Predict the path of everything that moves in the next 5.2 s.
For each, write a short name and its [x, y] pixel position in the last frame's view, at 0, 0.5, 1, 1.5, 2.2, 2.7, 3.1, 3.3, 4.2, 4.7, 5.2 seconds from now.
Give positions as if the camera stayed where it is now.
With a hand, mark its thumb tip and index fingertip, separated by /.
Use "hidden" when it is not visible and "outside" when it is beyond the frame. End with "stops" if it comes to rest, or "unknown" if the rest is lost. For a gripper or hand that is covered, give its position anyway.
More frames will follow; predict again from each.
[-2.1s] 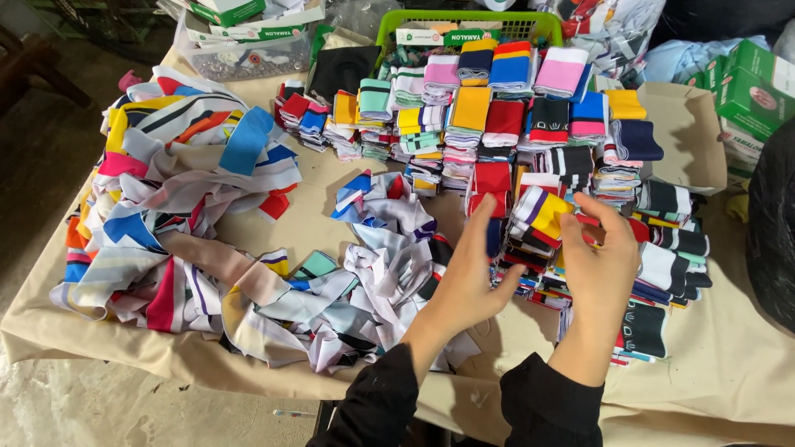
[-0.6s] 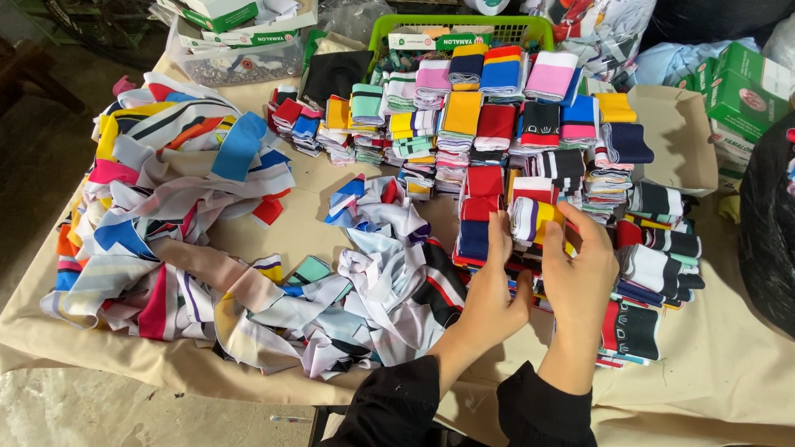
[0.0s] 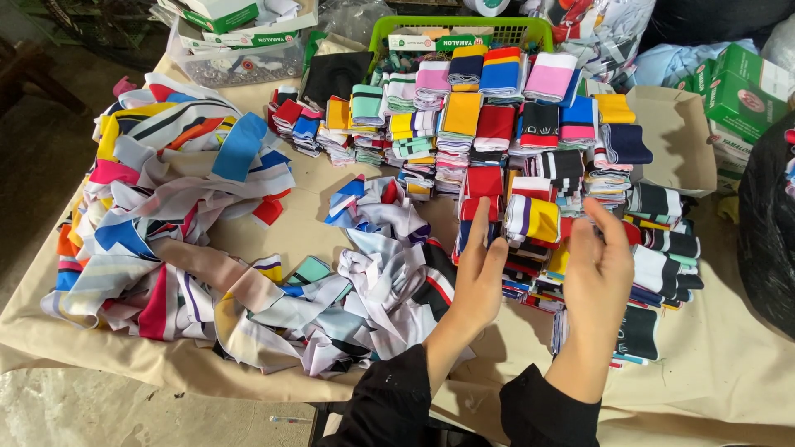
blue, black and pink striped fabric strip: [345, 200] [345, 200] [345, 200] [345, 200] [366, 247] [385, 254] [408, 314] [409, 300] [429, 315] [407, 305] [409, 319]
left hand: [499, 243]/[483, 200] [410, 255]/[420, 235] [366, 269]/[361, 250] [376, 257]/[379, 249] [393, 272]/[397, 268] [391, 263]/[401, 288] [370, 259]/[385, 241] [408, 290]/[429, 275] [435, 326]/[443, 285] [401, 276]/[418, 280] [387, 271]/[397, 244]
right hand: [584, 221]/[589, 201] [525, 264]/[519, 251] [437, 311]/[419, 303] [432, 312]/[416, 304] [425, 311]/[424, 281] [452, 313]/[442, 316] [474, 352]/[470, 380] [430, 305]/[422, 286] [449, 295]/[445, 267] [439, 326]/[414, 298] [439, 321]/[418, 308]

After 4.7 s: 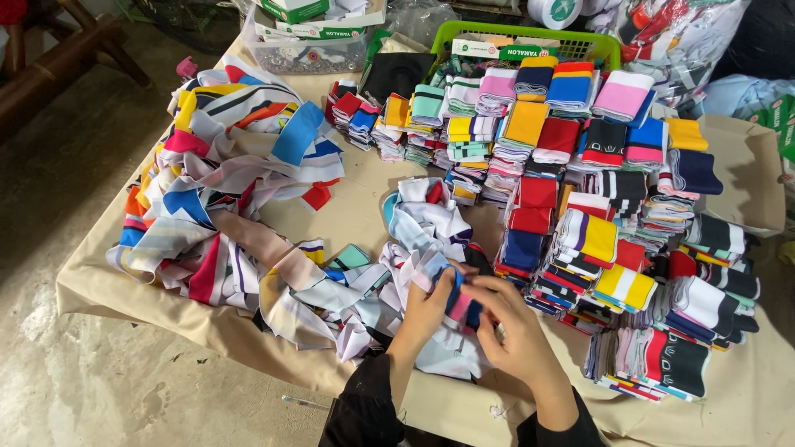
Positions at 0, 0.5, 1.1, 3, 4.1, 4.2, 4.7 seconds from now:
blue, black and pink striped fabric strip: [455, 294] [455, 309] [470, 314] [461, 306] [479, 325] [478, 324] [478, 314]
left hand: [452, 266]/[467, 272] [440, 259]/[448, 235] [444, 267]/[446, 275] [443, 271]/[450, 298] [475, 295]/[462, 310] [476, 296]/[461, 311] [471, 291]/[479, 287]
right hand: [483, 321]/[462, 289] [482, 316]/[464, 300] [493, 285]/[500, 293] [415, 429]/[433, 439] [401, 381]/[379, 380] [407, 381]/[379, 380] [433, 374]/[388, 366]

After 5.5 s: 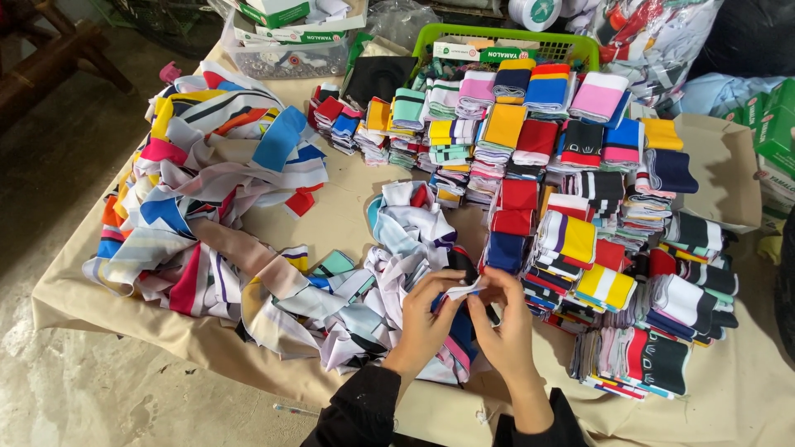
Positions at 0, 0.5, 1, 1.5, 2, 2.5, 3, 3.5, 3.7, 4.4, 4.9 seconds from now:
blue, black and pink striped fabric strip: [458, 323] [460, 323] [460, 320] [464, 318] [462, 314] [464, 321] [463, 320] [462, 314] [458, 310] [467, 313] [471, 311]
left hand: [461, 289]/[465, 287] [462, 291]/[463, 287] [460, 288]/[458, 284] [464, 290]/[461, 289] [465, 292]/[462, 271] [460, 284]/[466, 275] [443, 270]/[466, 275] [445, 280]/[449, 275] [441, 280]/[446, 276] [454, 280]/[465, 276] [462, 294]/[465, 286]
right hand: [472, 299]/[485, 271] [473, 295]/[465, 291] [475, 295]/[466, 283] [478, 295]/[474, 276] [471, 299]/[466, 280] [477, 293]/[472, 306] [480, 286]/[471, 297] [477, 291]/[470, 265] [463, 292]/[457, 266] [482, 291]/[474, 293] [494, 285]/[473, 271]

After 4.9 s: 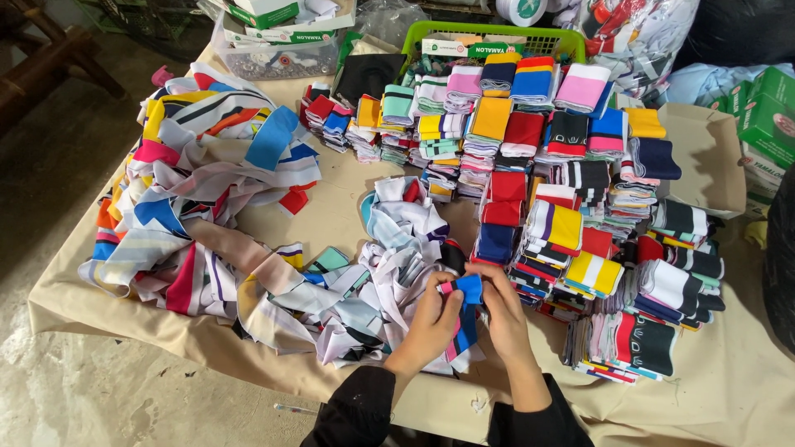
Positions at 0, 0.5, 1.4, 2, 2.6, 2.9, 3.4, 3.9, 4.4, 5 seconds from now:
blue, black and pink striped fabric strip: [465, 308] [459, 307] [454, 303] [451, 294] [452, 293] [453, 297] [462, 298] [459, 290] [455, 287] [463, 298]
left hand: [456, 292]/[458, 284] [461, 292]/[455, 272] [440, 272]/[454, 265] [436, 275]/[447, 265] [445, 278]/[457, 272] [447, 281]/[455, 275] [445, 276]/[454, 273] [445, 278]/[456, 280] [443, 280]/[452, 275] [446, 280]/[452, 265]
right hand: [486, 282]/[465, 269] [470, 290]/[462, 280] [478, 289]/[464, 265] [459, 293]/[464, 256] [461, 292]/[462, 258] [463, 288]/[453, 278] [479, 285]/[464, 280] [481, 291]/[469, 256] [462, 295]/[464, 259] [471, 286]/[461, 289]

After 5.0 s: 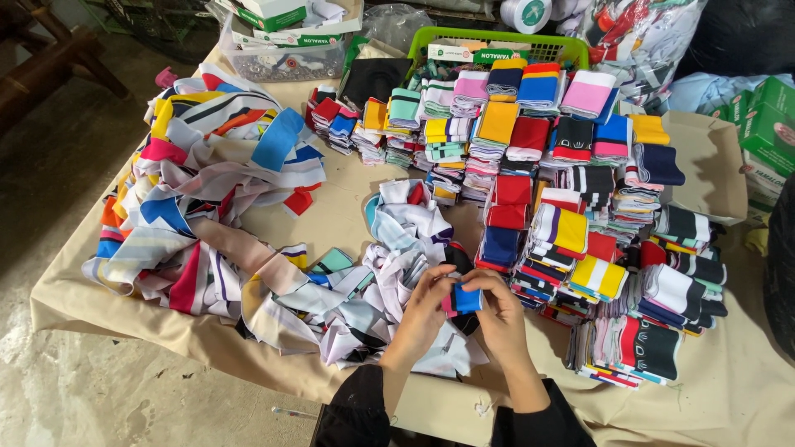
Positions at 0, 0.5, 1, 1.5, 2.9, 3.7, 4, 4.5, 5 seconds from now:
blue, black and pink striped fabric strip: [463, 299] [456, 288] [474, 292] [479, 297] [574, 209] stops
left hand: [446, 281]/[452, 267] [451, 283]/[442, 263] [469, 292]/[466, 288] [469, 289]/[471, 287] [462, 284]/[472, 279] [434, 273]/[441, 264] stops
right hand: [471, 288]/[461, 290] [468, 292]/[465, 270] [482, 299]/[479, 288] [492, 303]/[491, 291] [596, 208]/[604, 194] [618, 226]/[617, 212] [567, 231]/[586, 200] [572, 231]/[571, 203] [586, 225]/[584, 215]

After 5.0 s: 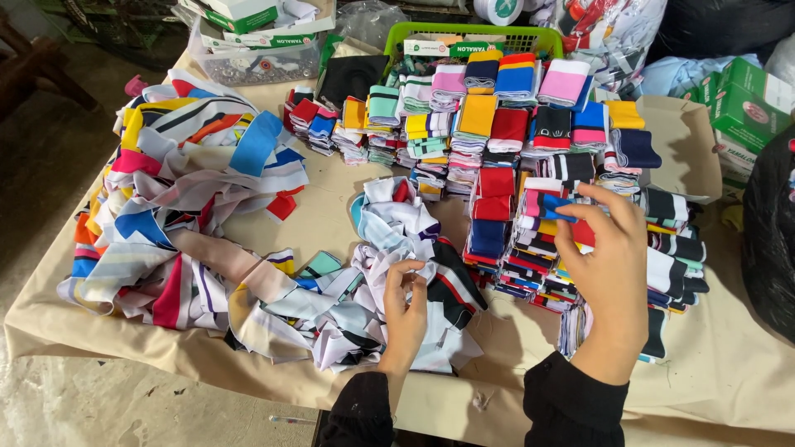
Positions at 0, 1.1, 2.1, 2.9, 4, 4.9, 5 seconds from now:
black fabric strip with red and white stripes: [456, 283] [456, 283] [456, 283] [456, 283] [369, 237] [348, 253] [348, 253]
white fabric strip: hidden hidden hidden [441, 345] [393, 298] [406, 280] [408, 282]
left hand: [416, 277]/[424, 266] [417, 277]/[423, 265] [416, 277]/[423, 264] [439, 285]/[435, 265] [363, 251]/[353, 232] [379, 280]/[386, 263] [384, 288]/[396, 269]
right hand: [563, 221]/[560, 211] [559, 230]/[560, 217] [562, 206]/[566, 198] [506, 264]/[493, 259] [424, 318]/[416, 310] [435, 290]/[429, 291] [437, 294]/[430, 295]

